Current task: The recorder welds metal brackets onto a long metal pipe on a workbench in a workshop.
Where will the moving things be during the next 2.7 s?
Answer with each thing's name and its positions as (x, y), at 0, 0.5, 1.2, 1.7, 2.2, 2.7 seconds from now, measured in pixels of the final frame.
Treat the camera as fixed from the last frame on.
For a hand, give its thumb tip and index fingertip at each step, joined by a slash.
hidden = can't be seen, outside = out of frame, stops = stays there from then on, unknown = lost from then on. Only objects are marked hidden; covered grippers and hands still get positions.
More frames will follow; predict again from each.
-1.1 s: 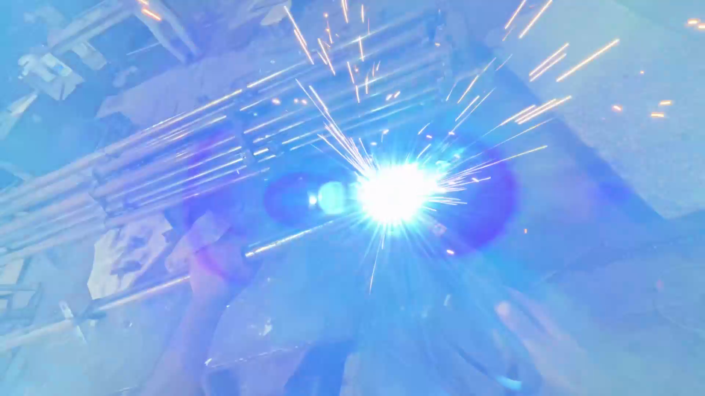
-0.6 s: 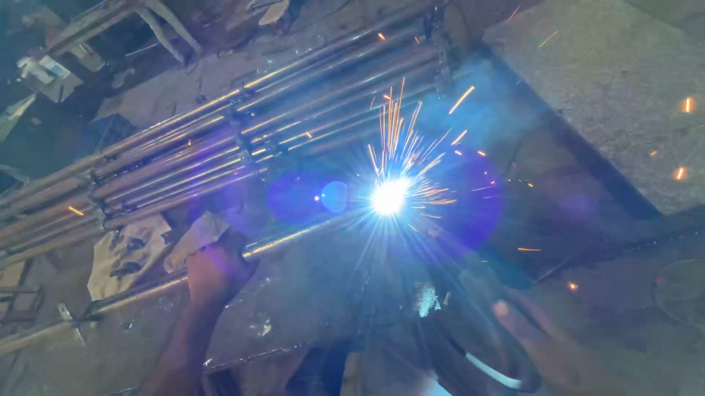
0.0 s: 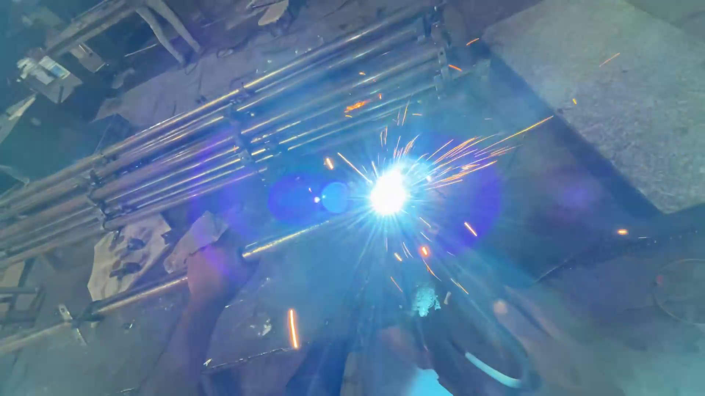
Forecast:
right hand: (502, 322)/(502, 285) (507, 324)/(500, 295) (507, 306)/(501, 293) (497, 302)/(487, 295) (498, 293)/(488, 302) (493, 304)/(480, 301)

